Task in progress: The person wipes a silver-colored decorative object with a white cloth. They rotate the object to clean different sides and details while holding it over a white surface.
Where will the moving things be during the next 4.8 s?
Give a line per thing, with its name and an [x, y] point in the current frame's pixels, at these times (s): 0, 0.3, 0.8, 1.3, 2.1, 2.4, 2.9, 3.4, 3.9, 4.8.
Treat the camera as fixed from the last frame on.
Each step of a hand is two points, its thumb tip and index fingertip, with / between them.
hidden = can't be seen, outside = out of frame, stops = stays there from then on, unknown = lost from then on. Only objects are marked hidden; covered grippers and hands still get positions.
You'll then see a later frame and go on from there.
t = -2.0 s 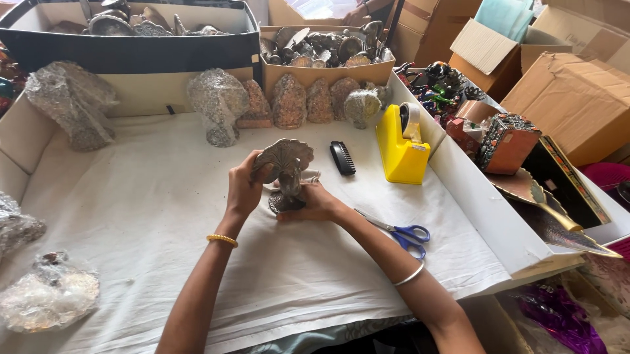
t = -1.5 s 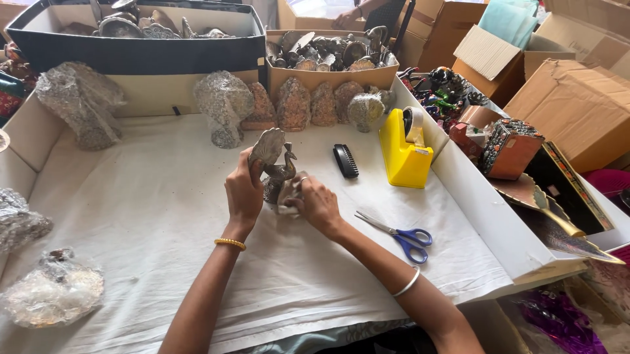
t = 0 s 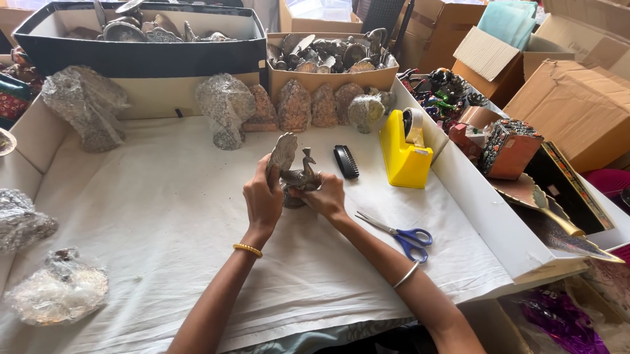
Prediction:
white wiping cloth: [300, 192] [306, 188] [304, 199] [305, 192] [301, 191] [310, 190] [332, 147] [303, 153] [301, 155] [317, 159]
right hand: [291, 190]/[301, 183] [293, 192]/[306, 184] [292, 207]/[292, 199] [293, 190]/[304, 185] [288, 190]/[296, 187] [294, 189]/[308, 182] [325, 153]/[343, 139] [308, 174]/[294, 158] [306, 175]/[286, 163] [315, 164]/[316, 160]

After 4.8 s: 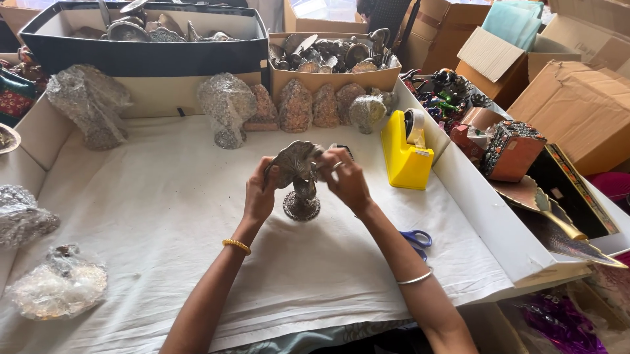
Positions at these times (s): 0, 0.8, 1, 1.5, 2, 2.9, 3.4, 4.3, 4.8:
silver peacock figurine: [299, 177] [301, 182] [304, 183] [308, 188] [309, 187] [315, 185] [314, 184] [321, 167] [307, 159]
white wiping cloth: [320, 162] [306, 173] [318, 155] [316, 153] [311, 171] [322, 172] [322, 172] [281, 175] [283, 177]
left hand: [277, 164]/[281, 167] [280, 168]/[284, 167] [285, 170]/[288, 168] [289, 173]/[294, 168] [290, 175]/[294, 164] [294, 182]/[295, 163] [297, 183]/[297, 163] [289, 197]/[292, 199] [281, 187]/[283, 166]
right hand: [318, 167]/[319, 163] [311, 181]/[311, 167] [320, 160]/[327, 153] [324, 159]/[331, 146] [320, 171]/[320, 163] [321, 172]/[322, 166] [331, 178]/[324, 163] [285, 186]/[287, 179] [289, 187]/[291, 181]

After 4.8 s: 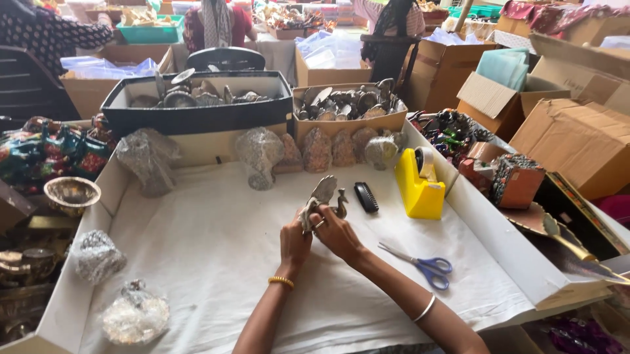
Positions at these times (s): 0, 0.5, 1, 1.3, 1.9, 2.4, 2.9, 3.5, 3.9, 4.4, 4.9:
silver peacock figurine: [328, 198] [325, 184] [325, 185] [321, 186] [314, 186] [320, 184] stops
white wiping cloth: [309, 214] [305, 200] [304, 201] [303, 200] [308, 183] [305, 199] [312, 181] [304, 208] [302, 206] [310, 200] [315, 191]
left hand: [307, 222]/[308, 205] [306, 215]/[301, 196] [310, 210]/[305, 196] [304, 213]/[302, 198] [298, 212]/[293, 188] [306, 207]/[302, 190] [310, 210]/[306, 198] [308, 215]/[301, 191] [309, 215]/[300, 192] [311, 213]/[305, 188] [316, 216]/[307, 188]
right hand: [314, 222]/[316, 217] [309, 205]/[309, 197] [310, 203]/[311, 199] [309, 204]/[310, 201] [304, 202]/[306, 193] [311, 201]/[313, 187] [311, 186]/[317, 181] [312, 205]/[312, 197] [312, 203]/[312, 198] [316, 196]/[319, 188] [315, 194]/[321, 187]

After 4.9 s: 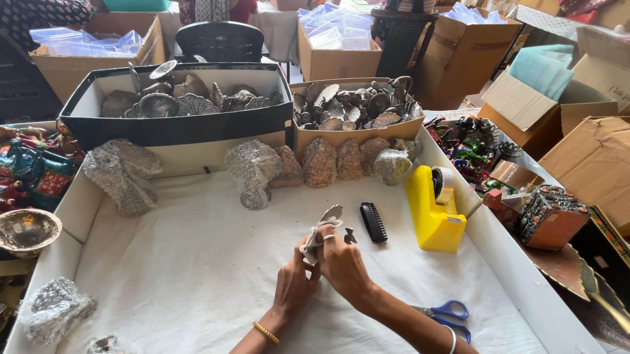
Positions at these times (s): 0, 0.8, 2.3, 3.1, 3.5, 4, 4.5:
silver peacock figurine: [325, 233] [326, 232] [324, 245] [332, 244] [333, 244] [329, 233] [323, 248]
white wiping cloth: [315, 241] [337, 229] [336, 218] [370, 212] [370, 211] [321, 236] [325, 220]
right hand: [315, 245]/[322, 235] [325, 246]/[329, 228] [326, 234]/[330, 225] [375, 216]/[427, 159] [374, 215]/[420, 159] [317, 243]/[327, 232] [323, 237]/[332, 221]

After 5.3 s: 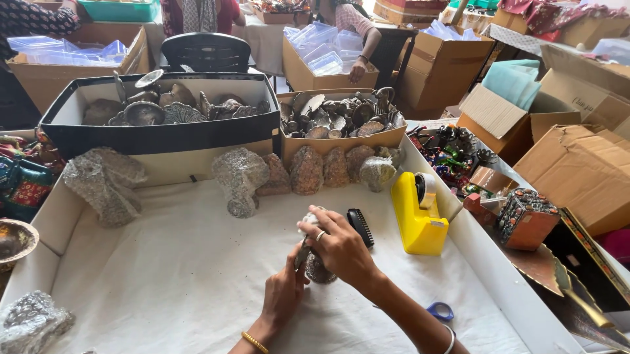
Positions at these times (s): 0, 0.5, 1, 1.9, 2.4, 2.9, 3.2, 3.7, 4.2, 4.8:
silver peacock figurine: [312, 256] [316, 257] [323, 236] [323, 252] [325, 260] [323, 253] [315, 250] [311, 250] [302, 250] [300, 246]
white wiping cloth: [310, 222] [318, 226] [307, 227] [341, 237] [313, 244] [338, 228] [342, 239] [321, 230] [324, 237] [312, 220]
left hand: [303, 264]/[299, 242] [303, 265]/[301, 241] [301, 270]/[299, 261] [305, 266]/[301, 242] [306, 266]/[301, 242] [306, 266]/[302, 239] [289, 255]/[284, 242] [331, 278]/[271, 242] [304, 263]/[291, 242] [296, 239]/[308, 232]
right hand: [308, 240]/[302, 225] [315, 233]/[312, 221] [299, 262]/[289, 260] [337, 219]/[331, 232] [313, 237]/[304, 225] [339, 209]/[333, 221] [338, 232]/[334, 241] [322, 224]/[315, 215] [322, 219]/[319, 223] [316, 227]/[311, 207]

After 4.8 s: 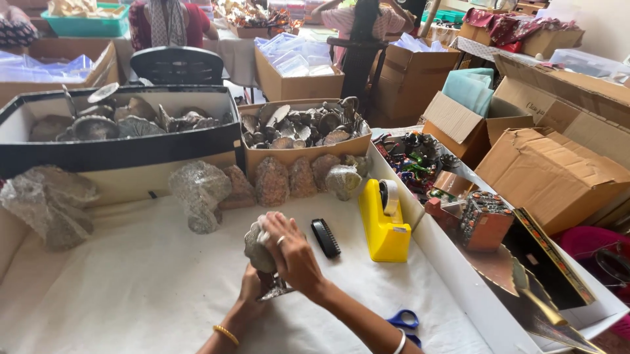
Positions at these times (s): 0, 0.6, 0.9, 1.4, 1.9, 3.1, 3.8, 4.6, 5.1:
silver peacock figurine: [265, 261] [280, 263] [272, 261] [270, 268] [275, 264] [260, 258] [268, 262] [266, 262] [281, 269]
white wiping cloth: [266, 234] [256, 241] [259, 241] [264, 235] [284, 235] [265, 237] [271, 258] [279, 258] [250, 259]
left hand: [260, 253]/[274, 245] [265, 259]/[276, 258] [262, 259]/[274, 255] [269, 260]/[279, 262] [269, 261]/[282, 264] [258, 259]/[273, 253] [258, 255]/[272, 252] [260, 256]/[274, 258] [276, 269]/[282, 265]
right hand: [270, 241]/[265, 220] [259, 261]/[240, 239] [259, 255]/[247, 235] [262, 248]/[247, 230] [287, 236]/[276, 215] [267, 256]/[257, 234] [260, 262]/[257, 253] [281, 257]/[266, 249] [256, 274]/[237, 261]

